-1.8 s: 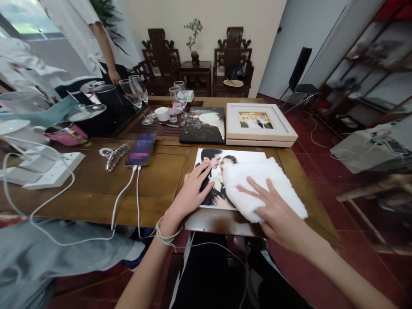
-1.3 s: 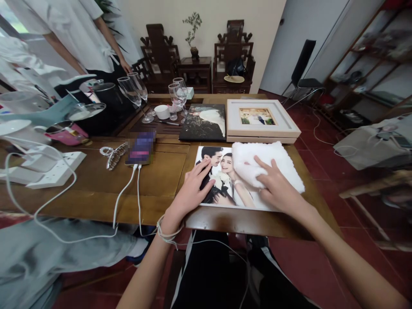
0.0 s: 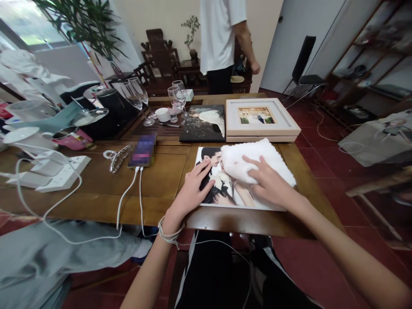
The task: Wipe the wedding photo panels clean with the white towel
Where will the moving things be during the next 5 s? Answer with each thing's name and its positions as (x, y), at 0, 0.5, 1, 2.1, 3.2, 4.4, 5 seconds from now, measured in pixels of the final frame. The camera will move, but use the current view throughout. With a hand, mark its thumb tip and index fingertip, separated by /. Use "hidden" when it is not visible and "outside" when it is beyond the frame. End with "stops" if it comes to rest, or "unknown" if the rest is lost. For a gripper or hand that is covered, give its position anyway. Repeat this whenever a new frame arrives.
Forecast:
white fluffy towel: (256, 163) (266, 203) (250, 153) (249, 198) (263, 184) (284, 216) (266, 160)
white wedding portrait photo panel: (234, 180) (232, 172) (235, 178) (233, 167) (226, 175) (236, 176) (235, 177)
right hand: (259, 184)/(249, 186) (273, 238)/(255, 242) (245, 172)/(234, 169) (243, 229)/(225, 226) (263, 209)/(247, 208) (293, 253)/(276, 259) (271, 180)/(266, 184)

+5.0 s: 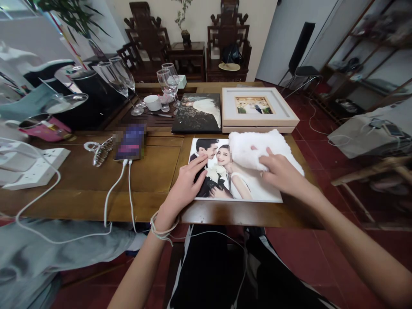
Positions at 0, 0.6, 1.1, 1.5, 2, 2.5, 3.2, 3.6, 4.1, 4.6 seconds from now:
white fluffy towel: (264, 152) (258, 151) (261, 194) (245, 145) (250, 187) (245, 164) (238, 152) (235, 165) (244, 191) (221, 139)
white wedding portrait photo panel: (232, 170) (232, 170) (230, 160) (232, 170) (229, 155) (216, 179) (220, 177) (213, 190) (229, 154) (232, 175)
left hand: (207, 171)/(212, 159) (207, 171)/(212, 158) (207, 171)/(212, 159) (207, 171)/(212, 158) (207, 170)/(212, 158) (207, 170)/(212, 159) (204, 168)/(211, 155) (198, 165)/(204, 149) (199, 165)/(205, 150) (208, 171)/(210, 154)
right hand: (269, 172)/(263, 176) (261, 171)/(250, 174) (263, 227)/(245, 229) (242, 164)/(228, 163) (252, 218)/(233, 217) (239, 190)/(223, 184) (232, 174)/(219, 169) (224, 188)/(210, 183) (245, 224)/(226, 223) (223, 155)/(214, 157)

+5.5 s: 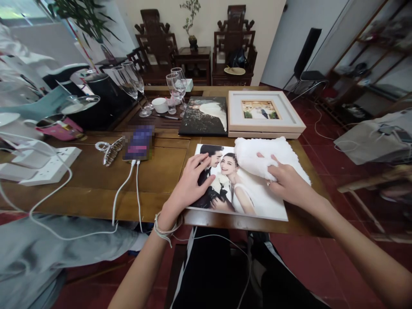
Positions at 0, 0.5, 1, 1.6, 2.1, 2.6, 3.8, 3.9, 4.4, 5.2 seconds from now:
white fluffy towel: (269, 160) (269, 164) (264, 149) (276, 182) (274, 174) (264, 153) (273, 192) (276, 197) (257, 155) (244, 158)
white wedding portrait photo panel: (235, 180) (232, 177) (235, 176) (232, 179) (232, 177) (235, 177) (229, 174) (230, 172) (236, 178) (228, 183)
left hand: (214, 175)/(215, 160) (216, 177)/(212, 156) (216, 177)/(213, 156) (216, 178)/(214, 158) (217, 176)/(213, 156) (219, 178)/(214, 156) (208, 169)/(212, 156) stops
right hand: (274, 181)/(273, 183) (271, 189)/(261, 192) (267, 169)/(260, 171) (281, 211)/(275, 220) (277, 200)/(271, 207) (264, 171)/(256, 174) (279, 222)/(270, 231) (282, 229)/(274, 239) (253, 174)/(244, 174) (238, 179)/(226, 175)

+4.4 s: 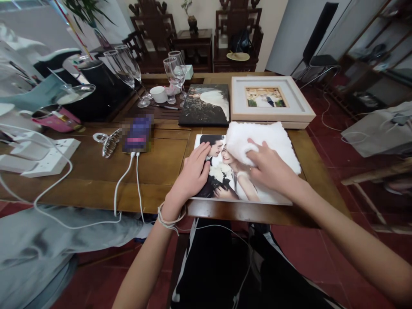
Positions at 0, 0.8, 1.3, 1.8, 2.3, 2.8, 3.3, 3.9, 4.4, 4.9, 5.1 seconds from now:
white fluffy towel: (261, 146) (248, 149) (251, 152) (247, 190) (222, 131) (265, 135) (283, 189) (277, 168) (260, 143) (267, 195) (254, 160)
white wedding portrait photo panel: (238, 170) (230, 175) (230, 178) (233, 153) (239, 172) (237, 169) (234, 163) (232, 168) (237, 170) (235, 159) (224, 179)
right hand: (257, 165)/(247, 166) (241, 171)/(228, 167) (245, 177)/(229, 171) (247, 225)/(229, 226) (225, 149)/(216, 151) (271, 152)/(273, 154) (294, 224)/(288, 232) (281, 196)/(277, 201) (262, 165)/(257, 168) (273, 231)/(256, 237) (254, 185)/(239, 185)

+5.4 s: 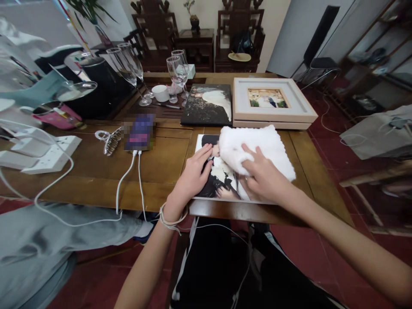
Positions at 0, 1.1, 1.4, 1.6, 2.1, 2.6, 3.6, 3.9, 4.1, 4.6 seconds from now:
white fluffy towel: (255, 151) (258, 202) (263, 153) (245, 158) (269, 162) (225, 133) (273, 166) (268, 146) (280, 183) (264, 144)
white wedding portrait photo panel: (233, 175) (239, 157) (235, 172) (222, 190) (235, 173) (239, 173) (234, 171) (239, 170) (233, 168) (239, 168)
right hand: (252, 175)/(238, 174) (243, 235)/(240, 239) (254, 177)/(242, 175) (238, 185)/(227, 183) (280, 189)/(268, 193) (230, 151)/(225, 151) (284, 195)/(279, 200) (271, 171)/(266, 173) (288, 222)/(283, 226) (266, 167)/(259, 169)

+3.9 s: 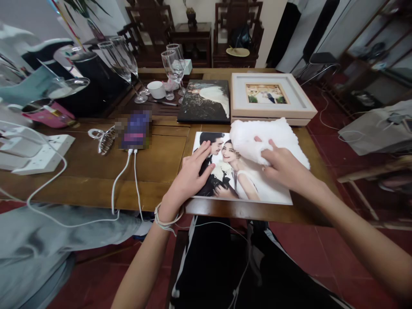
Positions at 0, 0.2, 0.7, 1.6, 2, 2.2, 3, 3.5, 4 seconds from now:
white fluffy towel: (267, 142) (278, 181) (262, 141) (252, 150) (256, 185) (247, 146) (220, 130) (285, 166) (264, 139)
white wedding portrait photo panel: (237, 167) (231, 166) (237, 166) (228, 176) (235, 151) (228, 174) (238, 171) (237, 164) (237, 166)
left hand: (214, 165)/(216, 147) (215, 165)/(218, 148) (215, 163)/(218, 147) (211, 161)/(216, 146) (208, 160)/(215, 146) (209, 158)/(213, 144) (215, 164)/(218, 150) stops
right hand: (270, 168)/(265, 170) (287, 219)/(282, 224) (265, 164)/(258, 167) (246, 169)/(234, 169) (267, 219)/(246, 220) (242, 171)/(228, 167) (228, 149)/(222, 151) (290, 198)/(294, 205) (261, 161)/(253, 163)

